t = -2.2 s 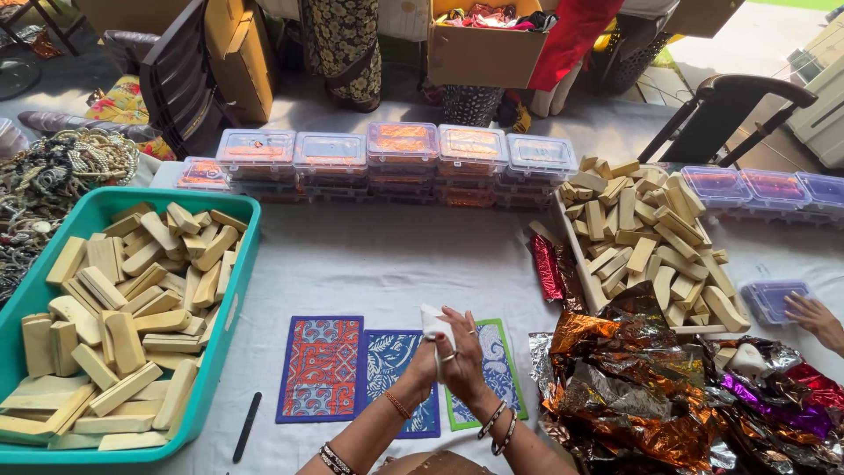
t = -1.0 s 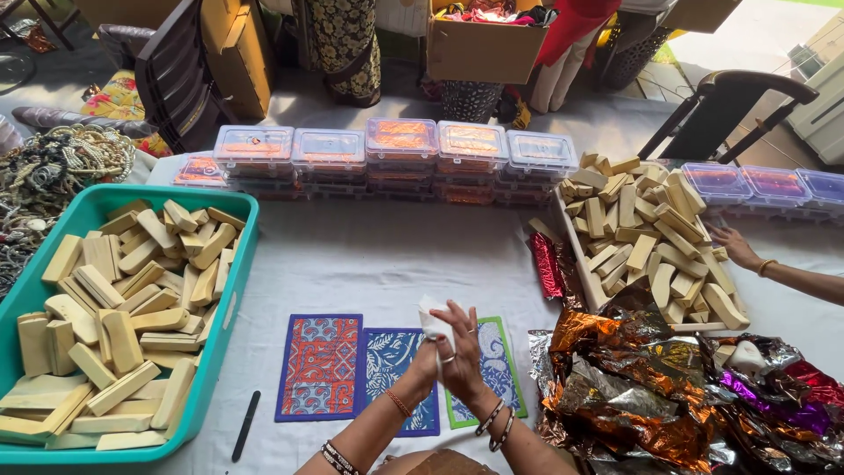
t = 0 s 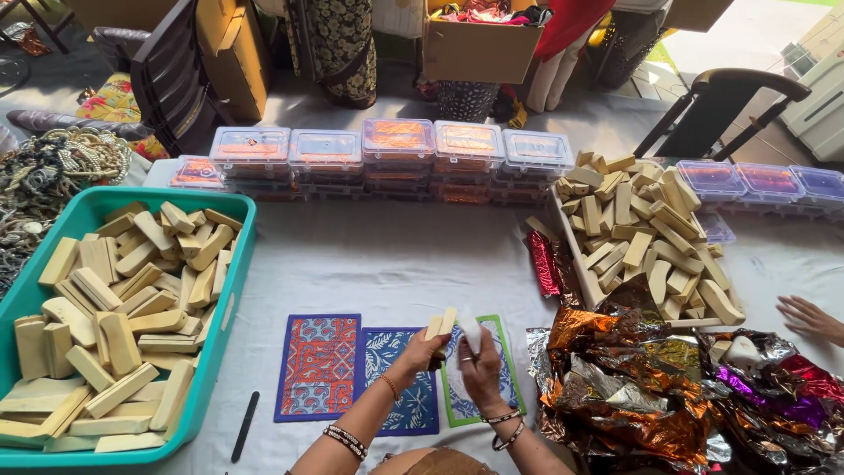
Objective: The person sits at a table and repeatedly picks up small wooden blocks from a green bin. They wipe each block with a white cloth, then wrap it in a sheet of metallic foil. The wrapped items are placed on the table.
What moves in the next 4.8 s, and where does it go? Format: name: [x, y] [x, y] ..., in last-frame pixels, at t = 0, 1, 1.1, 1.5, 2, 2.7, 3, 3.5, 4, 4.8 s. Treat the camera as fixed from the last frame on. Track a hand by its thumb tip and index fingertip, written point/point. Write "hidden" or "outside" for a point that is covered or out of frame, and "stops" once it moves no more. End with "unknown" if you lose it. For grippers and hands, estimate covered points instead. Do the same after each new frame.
white cloth: [470, 332] [485, 327] [514, 326] [531, 337] [523, 343] stops
small stack of wooden blocks: [440, 326] [441, 365] [429, 355] [410, 358] [420, 350] [438, 314] [446, 311] [431, 353] [428, 369] [432, 361]
left hand: [448, 338]/[449, 339] [439, 392]/[443, 362] [431, 385]/[432, 355] [416, 380]/[407, 357] [423, 375]/[417, 347] [443, 300]/[449, 297] [459, 342]/[455, 296] [425, 378]/[433, 336] [419, 384]/[421, 351] [427, 378]/[420, 348]
right hand: [463, 338]/[469, 327] [481, 327]/[487, 327] [499, 334]/[503, 314] [499, 343]/[507, 329] [468, 338]/[479, 319] [456, 303]/[455, 289] [456, 303]/[462, 291] [438, 369]/[434, 337] [437, 380]/[432, 353] [527, 326]/[527, 312]

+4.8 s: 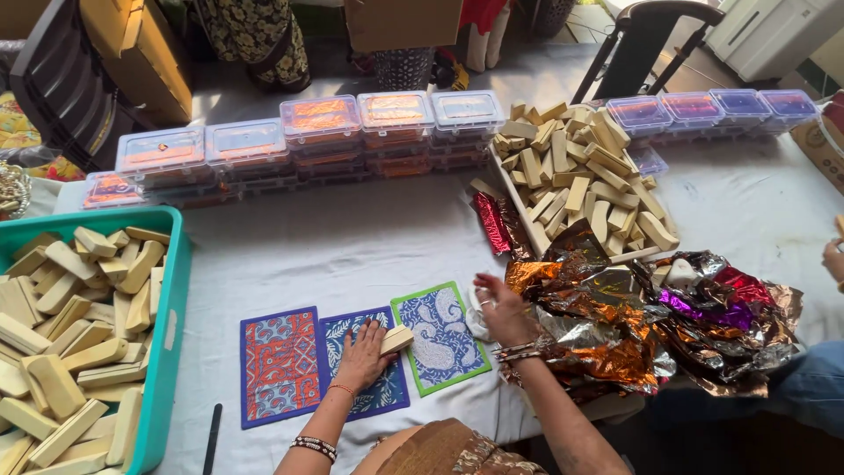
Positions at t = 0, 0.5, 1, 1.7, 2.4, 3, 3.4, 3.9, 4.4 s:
small stack of wooden blocks: [396, 339] [398, 338] [396, 337] [393, 336] [380, 342] [313, 338] [342, 310] [379, 342] [366, 346]
copper and silver foil sheet: hidden hidden hidden [589, 279] [616, 284] [382, 294] [359, 312] [332, 328] [342, 321]
left hand: [393, 357]/[383, 328] [396, 355]/[387, 327] [395, 354]/[382, 328] [393, 353]/[380, 327] [379, 358]/[367, 332] [326, 345]/[310, 334] [348, 325]/[328, 304] [380, 359]/[372, 332] [313, 354]/[298, 343]
right hand: [477, 290]/[477, 276] [613, 279]/[613, 271] [597, 301]/[596, 283] [611, 287]/[616, 265] [650, 272]/[650, 272] [408, 301]/[406, 293] [399, 332]/[402, 330] [381, 348]/[378, 323] [388, 348]/[373, 327]

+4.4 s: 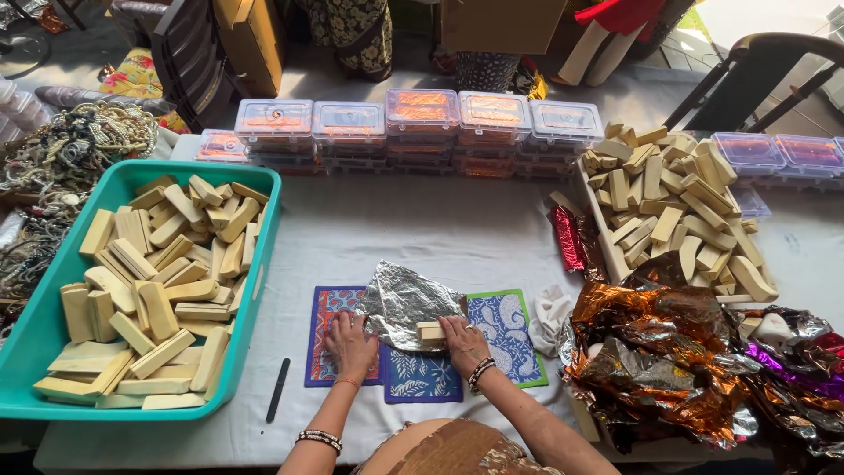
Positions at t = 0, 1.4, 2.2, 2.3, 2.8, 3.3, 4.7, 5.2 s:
small stack of wooden blocks: [433, 332] [440, 324] [449, 310] [437, 321] [460, 323] [429, 331] hidden hidden
copper and silver foil sheet: [413, 305] [426, 299] [433, 307] [432, 304] [427, 301] stops
left hand: [381, 331]/[368, 318] [426, 370]/[430, 354] [416, 370]/[435, 364] [408, 366]/[429, 362] [452, 372]/[447, 347] [424, 375]/[435, 355] [414, 320]/[412, 320] [425, 338]/[428, 317]
right hand: [453, 339]/[442, 316] [452, 335]/[448, 314] [456, 323]/[459, 301] [447, 333]/[446, 312] [470, 336]/[473, 318] [441, 340]/[436, 320] [438, 328]/[438, 318] [440, 321]/[441, 314]

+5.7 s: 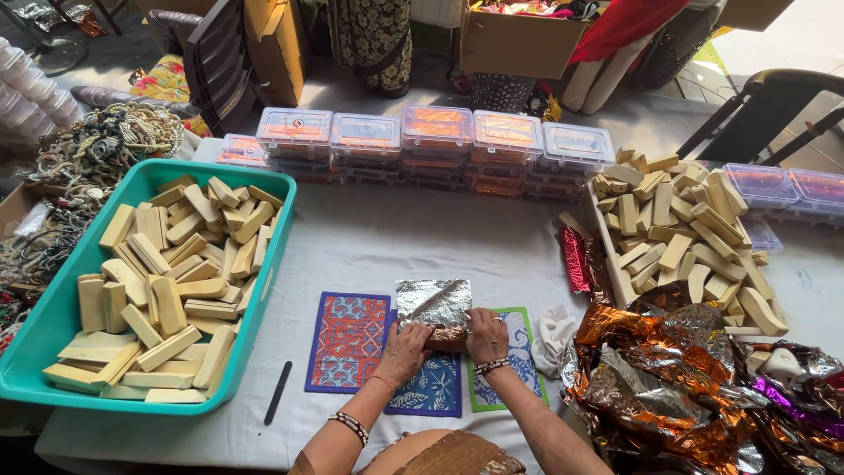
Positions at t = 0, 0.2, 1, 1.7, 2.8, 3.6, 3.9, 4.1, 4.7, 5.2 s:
copper and silver foil sheet: [434, 310] [433, 310] [436, 320] [433, 321] [435, 340] [437, 340] [436, 339] [437, 338] [448, 319] [448, 285]
left hand: [428, 352]/[431, 327] [424, 351]/[431, 324] [429, 337]/[427, 327] [423, 347]/[428, 325] [423, 345]/[428, 330] [428, 333]/[434, 319] [426, 351]/[431, 329] [422, 347]/[431, 328] [431, 320]/[416, 305] [449, 292]/[456, 283]
right hand: [471, 322]/[467, 311] [446, 352]/[437, 328] [448, 335]/[446, 328] [447, 351]/[442, 324] [452, 338]/[449, 333] [456, 338]/[447, 328] [443, 356]/[445, 327] [447, 356]/[444, 328] [460, 325]/[457, 321] [467, 298]/[460, 290]

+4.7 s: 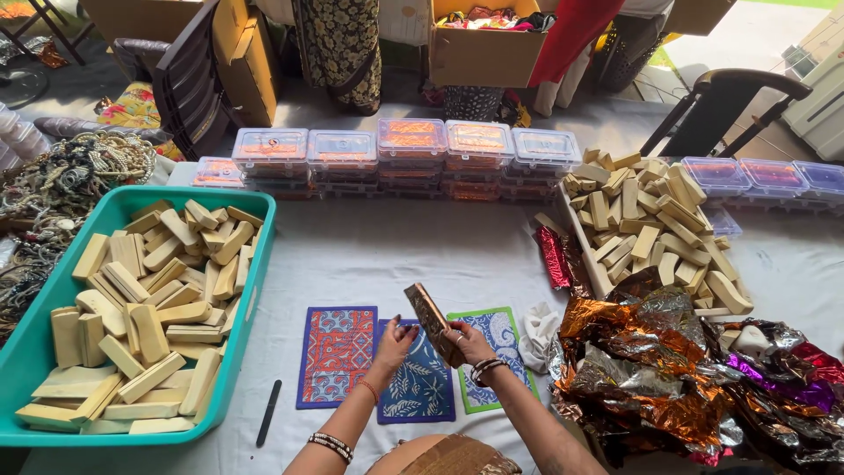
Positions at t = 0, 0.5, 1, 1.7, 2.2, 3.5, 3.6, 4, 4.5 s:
white cloth: [539, 336] [539, 336] [539, 336] [539, 336] [539, 336] [539, 336] [539, 336] [539, 336] [498, 347]
copper and silver foil sheet: [434, 325] [431, 290] [421, 296] [416, 316] [473, 292] [556, 245] [556, 244] [559, 246] [559, 251]
left hand: [417, 327]/[402, 313] [432, 297]/[439, 287] [431, 301]/[421, 296] [410, 294]/[409, 290] [395, 324]/[393, 322] [400, 343]/[402, 341] stops
right hand: [446, 329]/[443, 325] [451, 301]/[443, 294] [430, 335]/[442, 297] [442, 328]/[433, 319] [493, 299]/[488, 294] [564, 263]/[579, 270] [565, 261]/[581, 269] [562, 274]/[593, 274] [520, 313]/[519, 311]

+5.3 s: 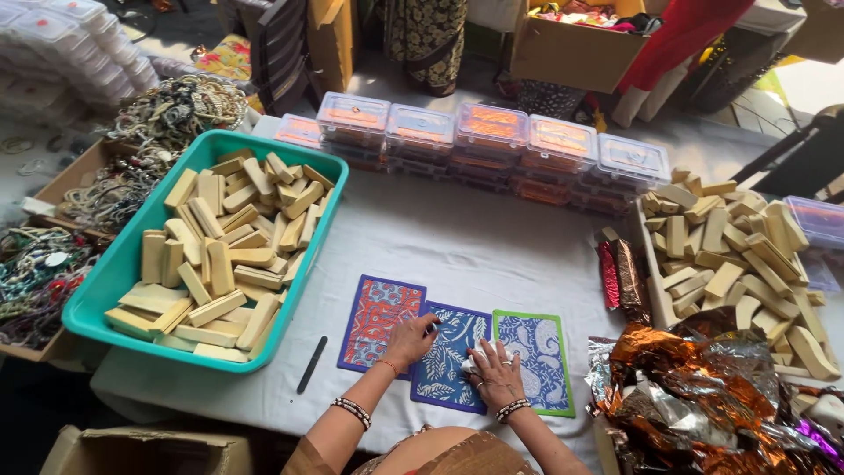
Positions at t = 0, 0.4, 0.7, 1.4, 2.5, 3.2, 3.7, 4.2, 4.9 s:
pale wooden block: hidden hidden hidden [223, 273] [240, 227] [264, 223] [282, 219] [405, 323] [421, 342]
pale wooden block: hidden hidden hidden hidden hidden hidden [285, 213] [402, 317] [409, 327]
left hand: [437, 332]/[437, 323] [260, 283]/[233, 269] [231, 312]/[192, 302] [228, 256]/[213, 255] [225, 215]/[231, 210] [275, 261]/[265, 244] [298, 219]/[271, 210] [438, 340]/[434, 300] unknown

